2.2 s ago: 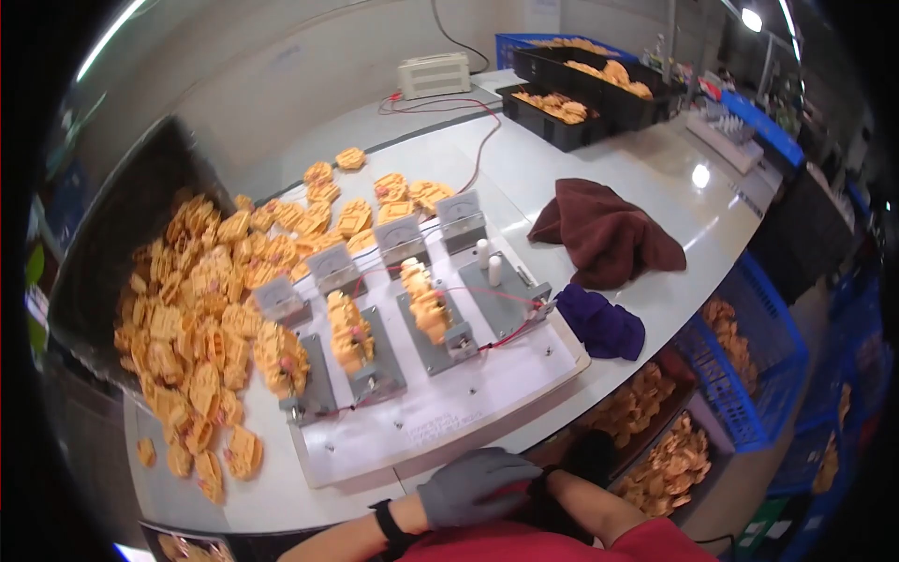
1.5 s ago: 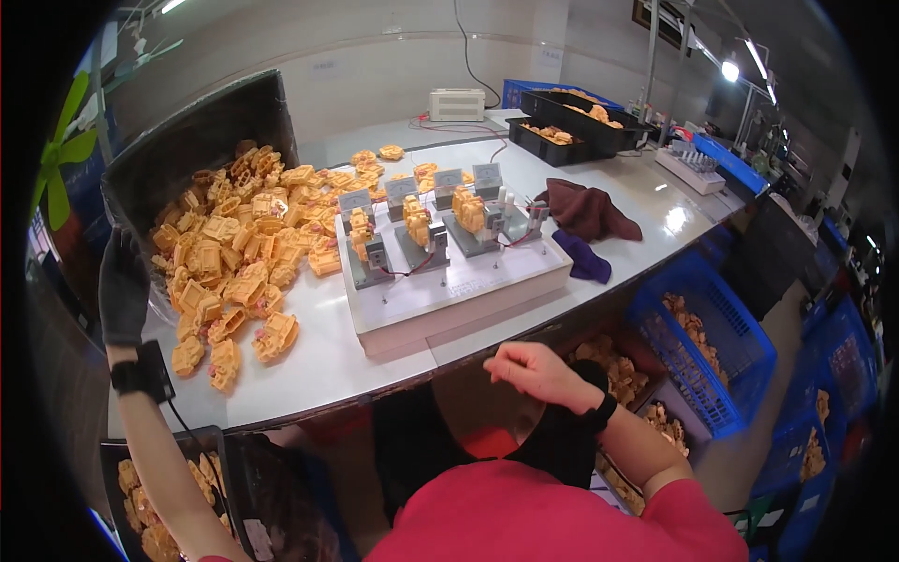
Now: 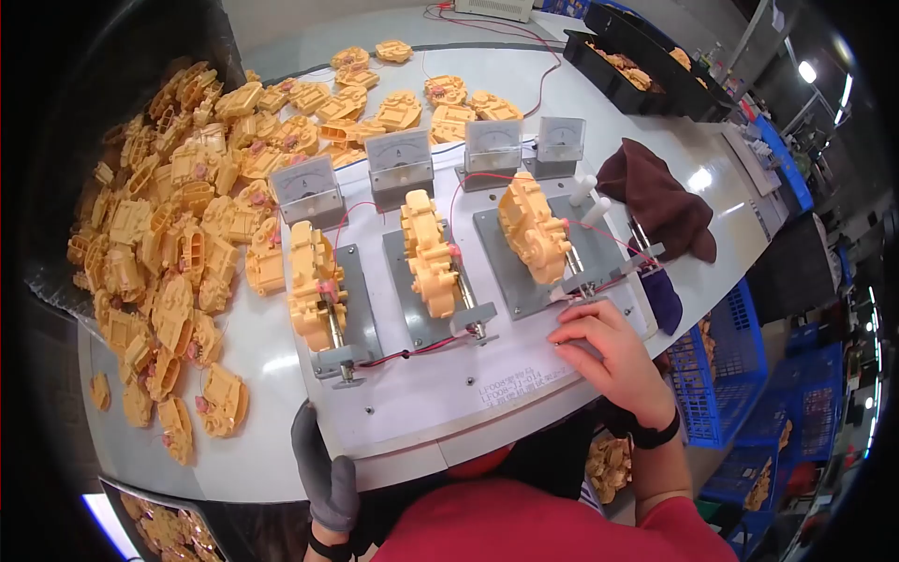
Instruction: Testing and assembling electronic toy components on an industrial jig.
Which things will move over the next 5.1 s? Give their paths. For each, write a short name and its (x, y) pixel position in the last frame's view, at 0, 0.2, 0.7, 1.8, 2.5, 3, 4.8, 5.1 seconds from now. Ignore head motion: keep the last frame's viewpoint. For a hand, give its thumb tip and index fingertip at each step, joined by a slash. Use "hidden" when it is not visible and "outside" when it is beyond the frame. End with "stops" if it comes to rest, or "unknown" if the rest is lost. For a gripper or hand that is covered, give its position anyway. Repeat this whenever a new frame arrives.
left hand: (345, 456)/(306, 404) (342, 451)/(308, 399) (312, 429)/(306, 389) (314, 428)/(306, 389) (274, 432)/(219, 390) unknown
right hand: (558, 353)/(556, 338) (562, 345)/(560, 334) (556, 333)/(559, 325) (554, 338)/(557, 327) (487, 494)/(472, 482) outside (580, 390)/(571, 377) (573, 335)/(572, 322)

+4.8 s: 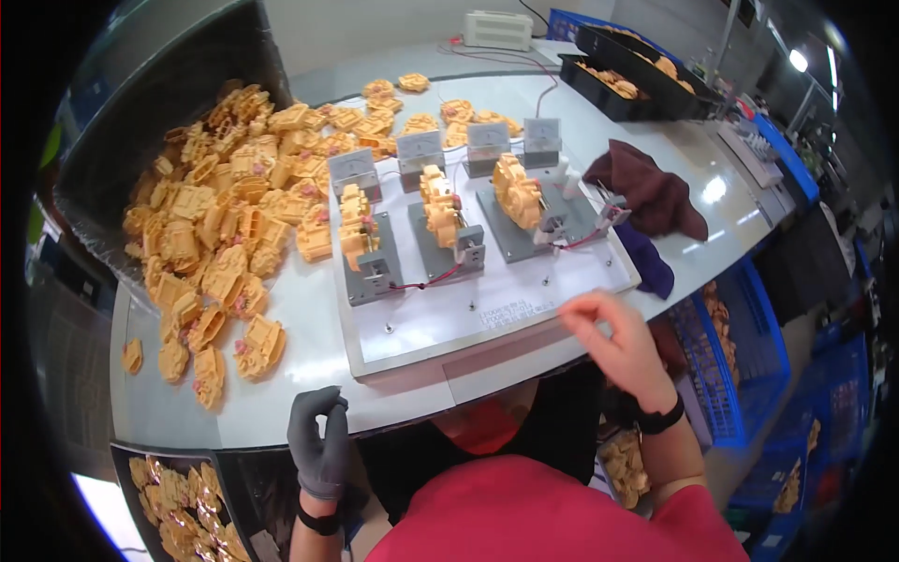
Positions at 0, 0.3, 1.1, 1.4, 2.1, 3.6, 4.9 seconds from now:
left hand: (333, 413)/(333, 392) (369, 393)/(369, 375) (346, 368)/(336, 341) (345, 367)/(335, 340) (349, 364)/(339, 337) (362, 369)/(348, 338) (399, 342)/(389, 323)
right hand: (571, 323)/(563, 313) (566, 286)/(564, 275) (556, 296)/(557, 287) (555, 295)/(555, 287) (556, 290)/(556, 284) (487, 315)/(485, 305) (486, 315)/(487, 305)

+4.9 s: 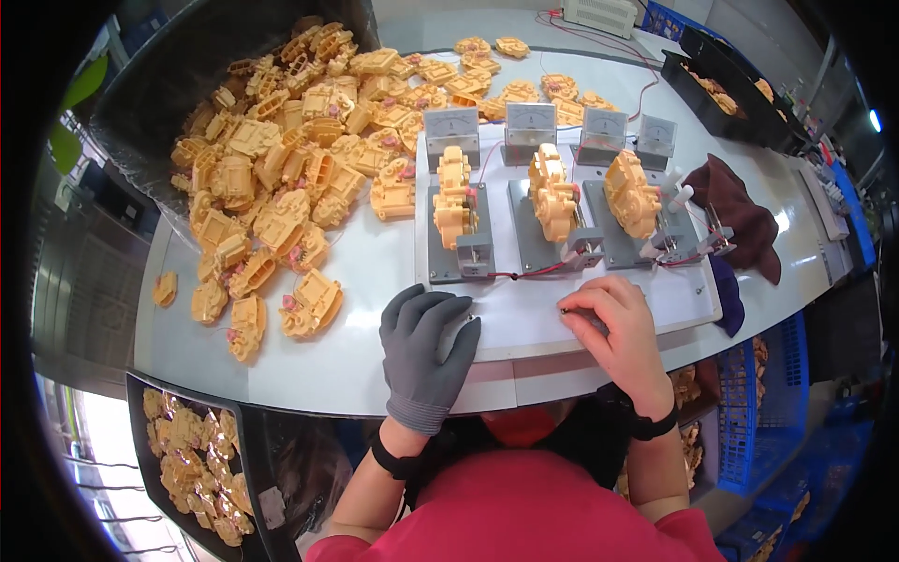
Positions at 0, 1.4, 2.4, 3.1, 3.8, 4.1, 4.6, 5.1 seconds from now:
left hand: (469, 328)/(464, 306) (472, 324)/(467, 315) (468, 321)/(462, 307) (430, 318)/(432, 303) (441, 319)/(444, 304) (439, 318)/(443, 303) (461, 327)/(461, 313) (454, 333)/(451, 308)
right hand: (570, 317)/(573, 308) (561, 330)/(567, 311) (473, 308)/(481, 257) (463, 300)/(480, 255) (476, 300)/(491, 259) (471, 300)/(484, 258) (486, 300)/(500, 261) (487, 299)/(498, 260)

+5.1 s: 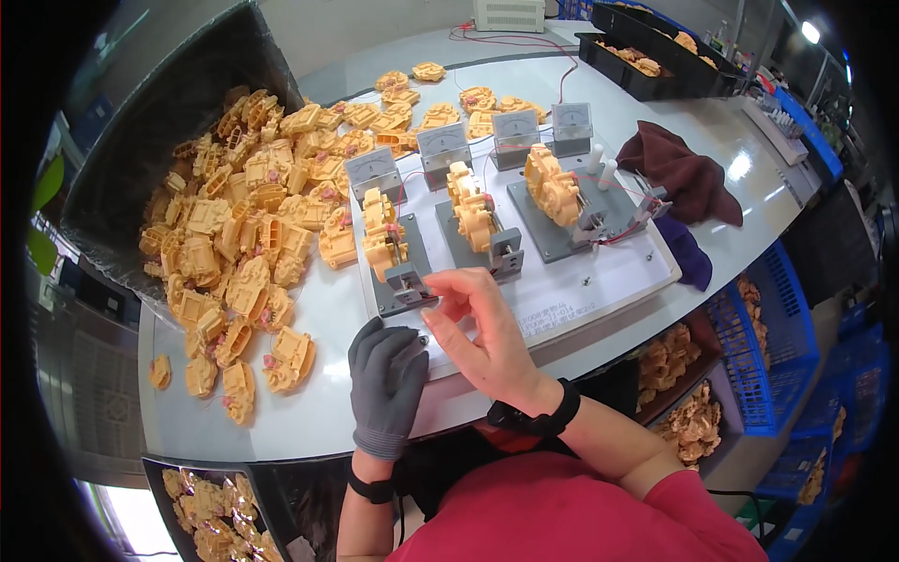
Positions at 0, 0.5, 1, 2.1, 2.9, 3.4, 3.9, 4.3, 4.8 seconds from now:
yellow plastic toy gearbox: (382, 233) (382, 233) (350, 220) hidden hidden hidden hidden hidden hidden
left hand: (417, 358)/(408, 336) (358, 258)/(336, 229) (343, 223)/(322, 187) (411, 390)/(407, 365) (429, 404)/(413, 376) (429, 400)/(414, 373) (429, 398)/(413, 372) (422, 395)/(410, 368) unknown
right hand: (430, 320)/(430, 283) (418, 323)/(413, 281) (386, 340)/(382, 304) (692, 398)/(692, 397) (520, 324)/(518, 313) (522, 325)/(517, 312) unknown

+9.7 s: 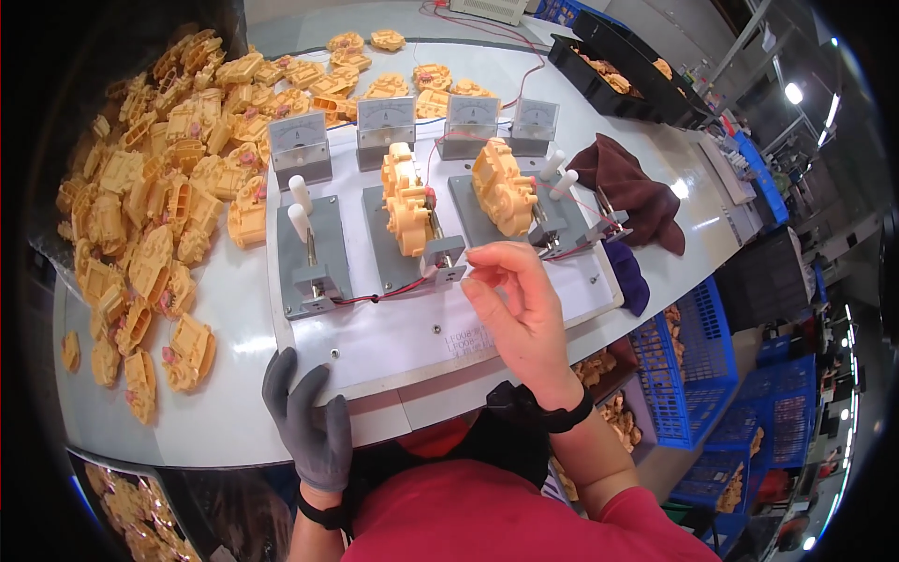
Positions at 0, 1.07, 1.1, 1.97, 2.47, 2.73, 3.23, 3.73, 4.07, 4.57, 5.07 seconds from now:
right hand: (464, 287)/(469, 260) (463, 287)/(455, 265) (467, 284)/(460, 266) (442, 334)/(448, 324) (442, 330)/(447, 321) (439, 330)/(444, 321) (438, 332)/(437, 323) stops

